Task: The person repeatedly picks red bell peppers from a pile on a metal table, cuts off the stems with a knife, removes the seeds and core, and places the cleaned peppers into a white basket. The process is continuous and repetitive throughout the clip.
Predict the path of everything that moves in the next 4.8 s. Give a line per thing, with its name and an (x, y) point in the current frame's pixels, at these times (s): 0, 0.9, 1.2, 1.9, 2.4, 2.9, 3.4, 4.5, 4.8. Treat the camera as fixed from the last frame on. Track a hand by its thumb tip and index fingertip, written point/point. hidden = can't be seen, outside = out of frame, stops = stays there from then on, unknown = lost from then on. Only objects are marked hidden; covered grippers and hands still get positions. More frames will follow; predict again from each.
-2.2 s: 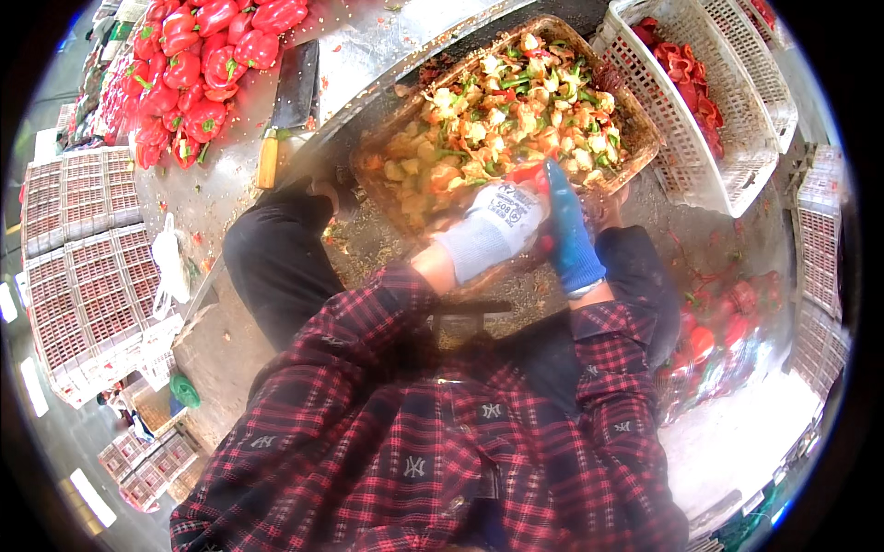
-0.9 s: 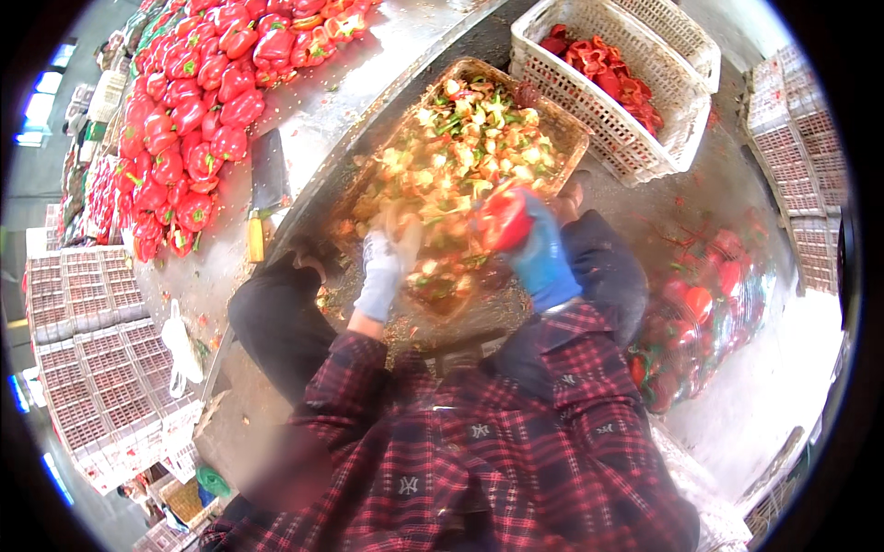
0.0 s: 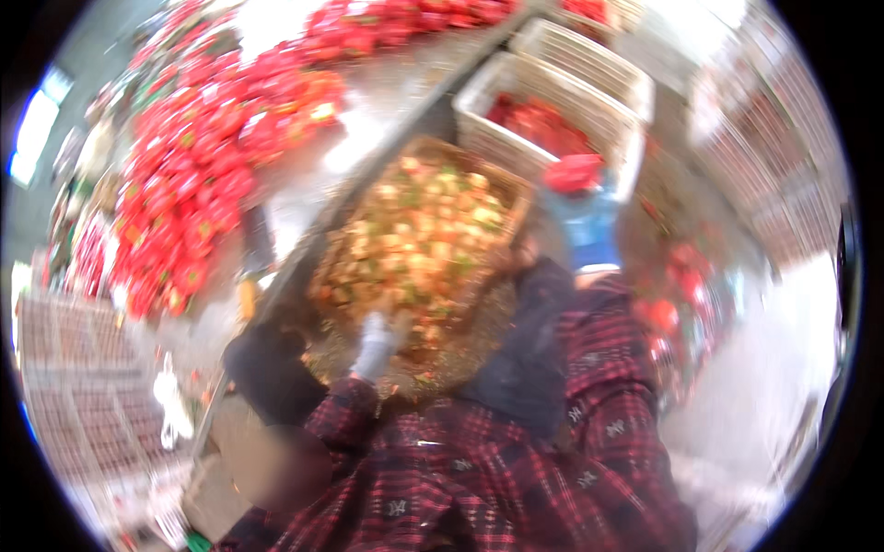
cleaver with wooden handle: (254, 253) (254, 253) (254, 253) (258, 247) (226, 244) (245, 231) (261, 201) (208, 217) (162, 252)
red bell pepper: hidden (217, 203) (269, 213) (269, 218) (263, 211) (263, 211) (263, 209) (234, 213) (234, 213)
left hand: (405, 308)/(397, 294) (248, 211)/(223, 195) (309, 224)/(277, 200) (266, 267)/(249, 254) (252, 281)/(238, 268) (251, 272)/(240, 255) (271, 241)/(260, 226) (234, 243)/(214, 236) (185, 265)/(178, 268)
right hand: (576, 190)/(568, 177) (415, 198)/(399, 201) (380, 221)/(375, 212) (304, 212)/(310, 193) (296, 203)/(305, 186) (288, 207)/(301, 186) (293, 210)/(300, 187) (296, 177)/(295, 155) (218, 216)/(203, 198)

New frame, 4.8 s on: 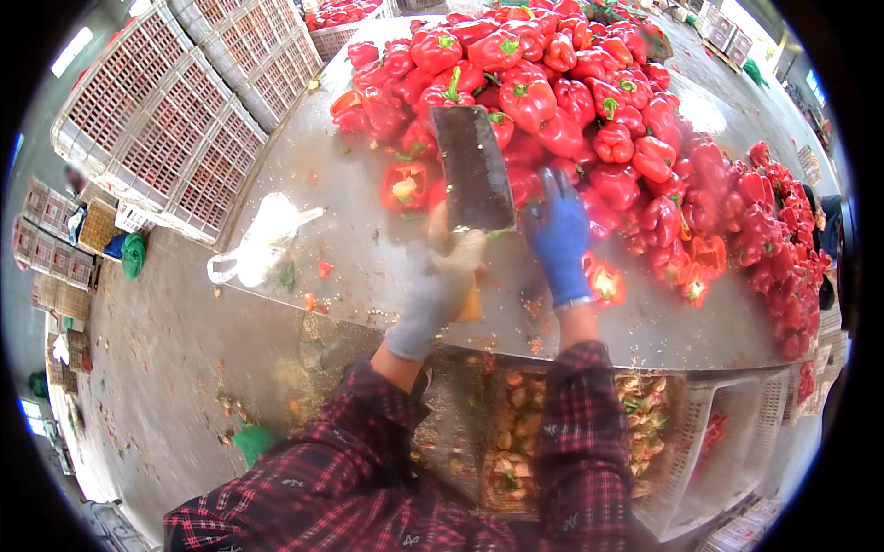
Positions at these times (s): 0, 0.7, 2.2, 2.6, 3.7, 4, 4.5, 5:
cleaver with wooden handle: (472, 179) (478, 239) (480, 243) (479, 217) (453, 266) (478, 248) (468, 238) (406, 139)
red bell pepper: (522, 186) (521, 258) (476, 234) (469, 241) (478, 269) (483, 274) (501, 274) (479, 267)
left hand: (477, 233)/(452, 200) (462, 284)/(460, 249) (420, 294)/(438, 256) (416, 249)/(427, 228) (409, 300)/(429, 268) (443, 269)/(448, 259) (441, 276)/(443, 239) (405, 207)/(401, 181)
right hand: (538, 206)/(550, 173) (519, 265)/(550, 246) (490, 242)/(503, 228) (474, 238)/(499, 223) (493, 258)/(506, 247) (497, 260)/(510, 250) (524, 281)/(535, 260) (509, 260)/(524, 230)

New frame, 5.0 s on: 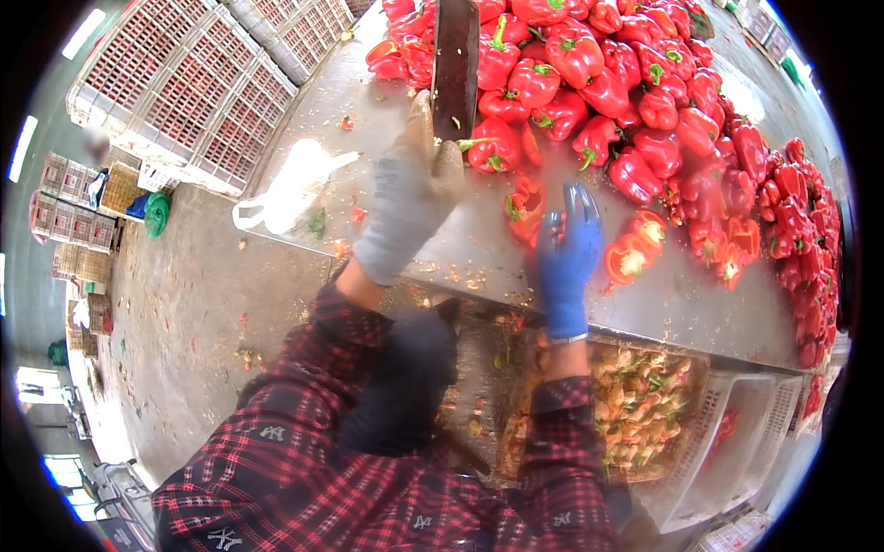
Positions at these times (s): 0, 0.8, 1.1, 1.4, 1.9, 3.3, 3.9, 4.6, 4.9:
cleaver with wooden handle: (454, 80) (489, 169) (496, 192) (512, 197) (515, 178) (419, 209) (445, 208) (447, 200) (456, 204)
red bell pepper: (529, 214) (578, 266) stops
red bell pepper: (495, 146) (482, 163) (496, 187) (525, 199) (547, 199) stops
red bell pepper: (594, 141) (594, 141) (594, 141) (594, 141) (597, 143) (481, 204) (485, 202) (481, 209) (492, 213)
left hand: (451, 150)/(447, 124) (472, 203)/(472, 186) (471, 222)/(477, 199) (498, 245)/(504, 204) (497, 229)/(484, 190) (406, 262)/(399, 223) (423, 265)/(421, 225) (439, 237)/(434, 207) (441, 246)/(428, 215)
right hand: (553, 216)/(570, 185) (500, 172)/(508, 158) (519, 203)/(526, 185) (538, 253)/(555, 217) (604, 166)/(620, 144) (477, 205)/(512, 187) (483, 204)/(510, 186) (495, 207)/(519, 183) (531, 98)/(560, 71)

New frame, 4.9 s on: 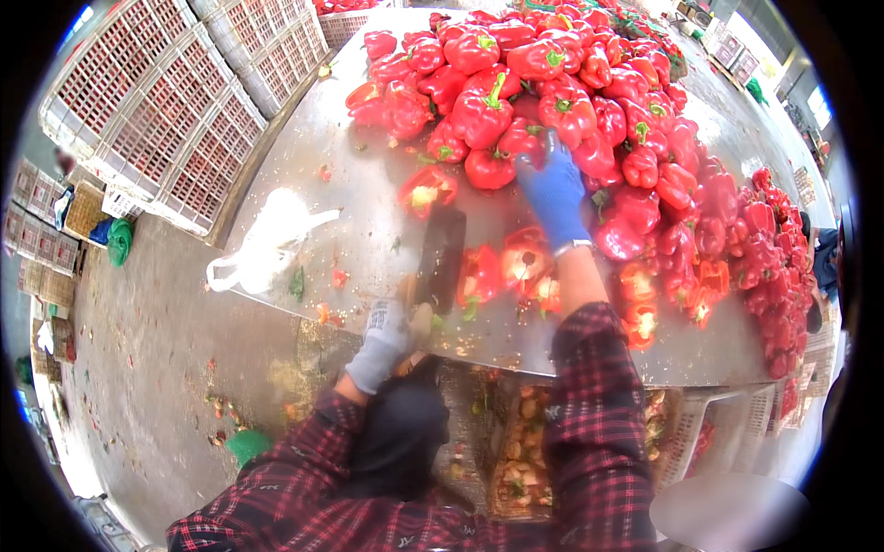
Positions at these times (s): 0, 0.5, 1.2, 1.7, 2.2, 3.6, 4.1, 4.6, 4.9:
cleaver with wooden handle: (438, 265) (432, 264) (483, 250) (425, 288) (445, 297) (408, 316) (429, 282) (429, 267) (426, 277)
red bell pepper: (540, 187) (540, 212) (539, 254) (483, 287) (482, 283) (463, 261) stops
left hand: (424, 308)/(409, 276) (419, 310)/(404, 275) (471, 302)/(466, 276) (392, 334)/(398, 300) (391, 340)/(414, 301) (387, 361)/(388, 319) (397, 353)/(398, 306) (415, 340)/(412, 291) (404, 348)/(403, 300)
right hand: (518, 156)/(548, 128) (507, 151)/(527, 127) (560, 288)/(574, 253) (491, 293)/(507, 272) (491, 288)/(507, 271) (455, 276)/(494, 236) (454, 267)/(492, 232) (453, 266)/(487, 235) (458, 265)/(493, 232)

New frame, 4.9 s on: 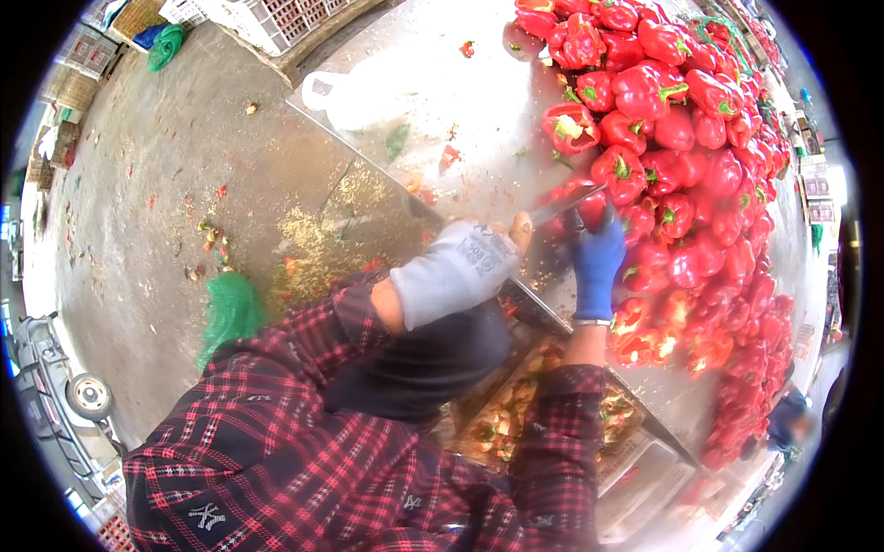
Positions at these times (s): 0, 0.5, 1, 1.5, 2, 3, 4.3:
cleaver with wooden handle: (558, 207) (574, 203) (541, 220) (578, 233) (603, 219) (622, 172) (621, 169)
red bell pepper: (576, 204) (582, 205) (588, 231) (590, 239) (593, 249) (622, 283) (622, 283)
left hand: (499, 261)/(522, 215) (521, 256)/(543, 214) (497, 261)/(508, 227) (504, 259)/(533, 234) (553, 232)/(562, 229) (583, 190)/(586, 179) (589, 187)/(586, 181)
right hand: (567, 209)/(605, 198) (564, 213)/(603, 201) (573, 245)/(600, 233) (580, 236)/(599, 223) (579, 232)/(598, 222) (631, 188)/(650, 184) (627, 198)/(646, 187)

